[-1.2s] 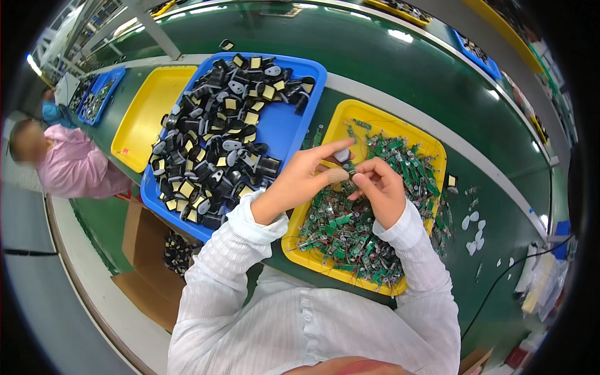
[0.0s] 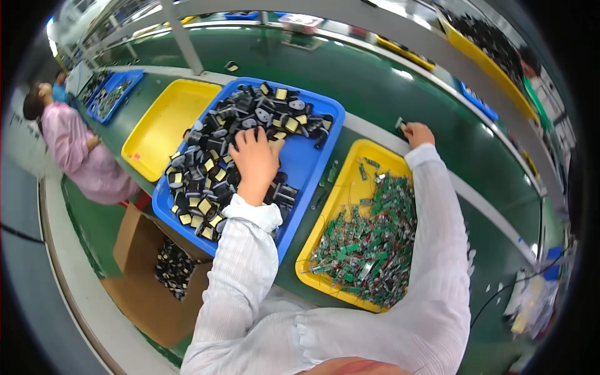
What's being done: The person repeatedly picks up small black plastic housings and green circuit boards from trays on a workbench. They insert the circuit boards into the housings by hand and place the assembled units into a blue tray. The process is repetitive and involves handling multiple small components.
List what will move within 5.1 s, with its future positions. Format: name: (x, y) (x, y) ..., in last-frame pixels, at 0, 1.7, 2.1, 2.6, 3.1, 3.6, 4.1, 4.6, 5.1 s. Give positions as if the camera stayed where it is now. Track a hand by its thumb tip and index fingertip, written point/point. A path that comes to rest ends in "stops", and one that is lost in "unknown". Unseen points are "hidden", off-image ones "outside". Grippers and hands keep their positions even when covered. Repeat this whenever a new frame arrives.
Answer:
black plastic housing with circuit board: (401, 125) (253, 73) stops
black plastic housing: hidden (351, 173) (366, 184) (372, 188) (374, 194) (375, 198) (373, 200) (364, 194) (363, 204)
green circuit board: hidden (371, 191) (364, 203) (366, 208) (362, 211) (357, 213) (352, 215) (360, 211) (366, 209)
left hand: (280, 144)/(260, 130) (347, 192)/(341, 176) (354, 208)/(353, 188) (359, 212)/(357, 194) (356, 211)/(358, 198) (355, 207)/(359, 197) (354, 206)/(357, 198) (353, 204)/(355, 180) (356, 203)/(358, 194)
right hand: (406, 134)/(407, 131) (374, 199)/(376, 191) (366, 210)/(372, 206) (369, 214)/(377, 210) (360, 221)/(366, 215) (358, 220)/(361, 214) (353, 224)/(356, 212) (362, 218)/(361, 210) (370, 211)/(368, 209)

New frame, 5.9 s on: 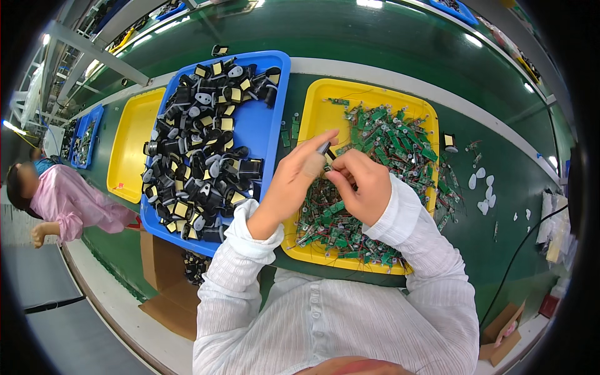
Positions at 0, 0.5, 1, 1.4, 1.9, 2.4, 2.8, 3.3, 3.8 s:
black plastic housing: (327, 154) (319, 158) (299, 159) (290, 163) (228, 160) (353, 53) (307, 56) stops
green circuit board: (329, 167) (330, 164) (329, 162) (329, 161) (325, 149) hidden hidden hidden hidden
black plastic housing: hidden hidden hidden hidden hidden hidden (231, 107) (293, 127) (318, 134)
green circuit board: hidden hidden hidden hidden hidden hidden hidden (335, 166) (330, 151)
left hand: (329, 163)/(333, 134) (326, 180)/(332, 137) (327, 173)/(333, 137) (322, 169)/(330, 135) (314, 155)/(310, 124) (239, 123)/(224, 121) (241, 112)/(232, 102) (300, 136)/(288, 125) (320, 158)/(315, 137)
right hand: (335, 175)/(339, 172) (336, 175)/(338, 172) (337, 171)/(338, 165) (336, 170)/(336, 166) (330, 155)/(329, 149) (369, 60)/(372, 57) (347, 103)/(344, 97) (342, 170)/(346, 160) (338, 156)/(332, 148)

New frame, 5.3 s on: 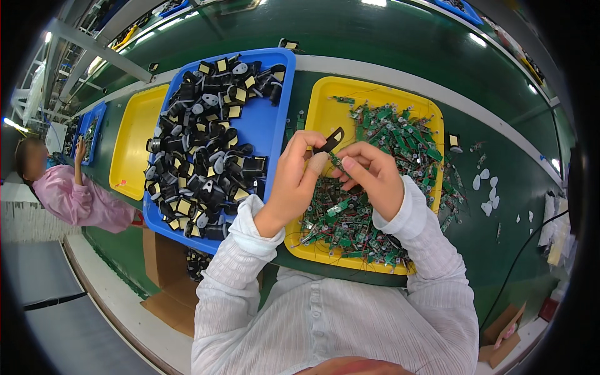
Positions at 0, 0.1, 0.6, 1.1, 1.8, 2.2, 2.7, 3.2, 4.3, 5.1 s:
black plastic housing: (331, 142) (332, 140) (320, 145) (328, 161) (329, 163) (330, 165) (333, 156) (332, 152) (325, 146) (364, 52)
left hand: (324, 157)/(323, 147) (325, 157)/(323, 145) (322, 155)/(320, 134) (320, 149)/(333, 145) (323, 154)/(328, 146) (324, 155)/(328, 147) (333, 159)/(337, 135) (330, 166)/(334, 132) (333, 169)/(330, 128) (244, 110)/(228, 97)
right hand: (343, 164)/(337, 160) (345, 162)/(337, 160) (343, 166)/(343, 158) (348, 163)/(349, 160) (347, 168)/(349, 161) (346, 171)/(346, 165) (341, 172)/(341, 170) (341, 175)/(344, 169) (344, 164)/(343, 154) (376, 60)/(378, 52)

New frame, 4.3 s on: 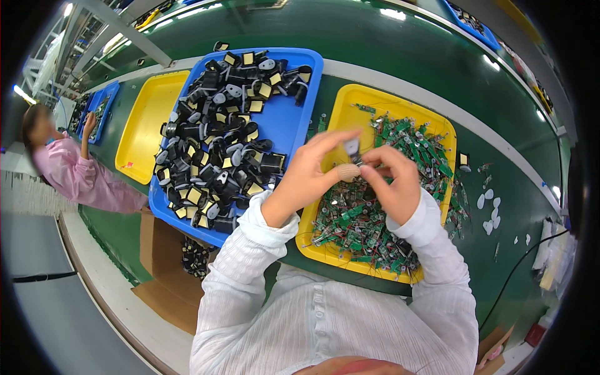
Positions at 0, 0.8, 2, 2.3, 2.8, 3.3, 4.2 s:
black plastic housing: (353, 150) (389, 65) (364, 59) stops
black plastic housing: hidden hidden (331, 125) (342, 134) (354, 141) (357, 147) (354, 150)
green circuit board: hidden hidden hidden (362, 150) (359, 162) (356, 169) (351, 170)
left hand: (354, 173)/(355, 134) (267, 105)/(252, 91) (330, 140)/(324, 126) (341, 150)/(338, 134) (348, 161)/(350, 142) (349, 170)/(350, 152) (345, 171)/(349, 155)
right hand: (365, 170)/(365, 160) (399, 74)/(401, 66) (376, 142)/(380, 134) (366, 149)/(365, 144) (359, 169)/(372, 152) (359, 172)/(374, 152) (359, 175)/(376, 153)

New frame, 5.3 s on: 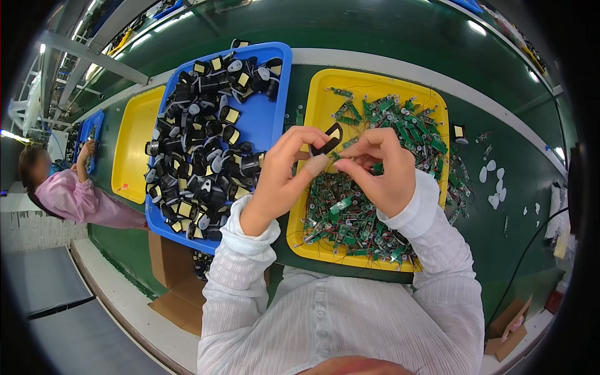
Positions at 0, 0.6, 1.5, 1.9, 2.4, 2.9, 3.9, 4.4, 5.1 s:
black plastic housing: (329, 139) (332, 143) (326, 139) (318, 142) (325, 156) (324, 158) (317, 154) (291, 172) (377, 45)
left hand: (323, 160)/(322, 145) (322, 160)/(324, 147) (320, 155)/(321, 141) (317, 153)/(315, 129) (319, 153)/(325, 140) (323, 158)/(323, 135) (330, 163)/(333, 131) (337, 168)/(336, 132) (229, 130)/(206, 113)
right hand: (341, 166)/(359, 145) (337, 168)/(352, 147) (338, 169)/(339, 153) (339, 165)/(340, 152) (343, 159)/(345, 150) (340, 165)/(340, 159) (338, 170)/(339, 161) (341, 168)/(342, 157) (393, 50)/(395, 45)

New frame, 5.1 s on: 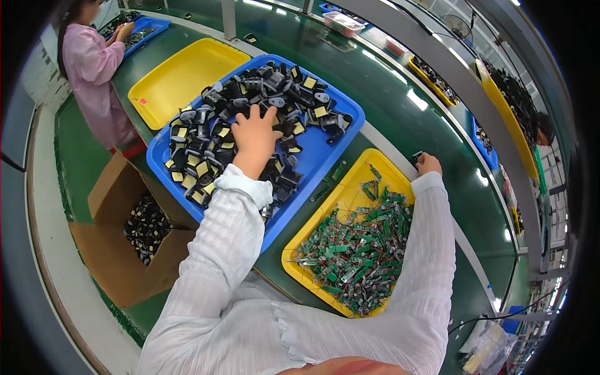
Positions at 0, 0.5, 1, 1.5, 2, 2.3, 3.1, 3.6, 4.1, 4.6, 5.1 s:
black plastic housing: hidden (294, 120) (336, 140) (371, 200) (373, 206) (373, 203) (371, 208) (370, 206) (366, 203) (356, 208) (356, 213)
left hand: (277, 136)/(273, 110) (297, 131)/(295, 121) (324, 152)/(330, 127) (360, 211)/(365, 186) (362, 221)/(367, 206) (359, 222)/(363, 206) (358, 214)/(364, 205) (360, 213)/(363, 205) (358, 213)/(360, 204) (358, 208)/(363, 195) (359, 210)/(365, 204)
right hand: (417, 164)/(421, 161) (418, 185)/(422, 176) (371, 188)/(378, 185) (378, 219)/(374, 214) (371, 227)/(373, 226) (370, 225)/(374, 227) (360, 225)/(363, 221) (362, 223)/(366, 218) (364, 222)/(366, 216) stops

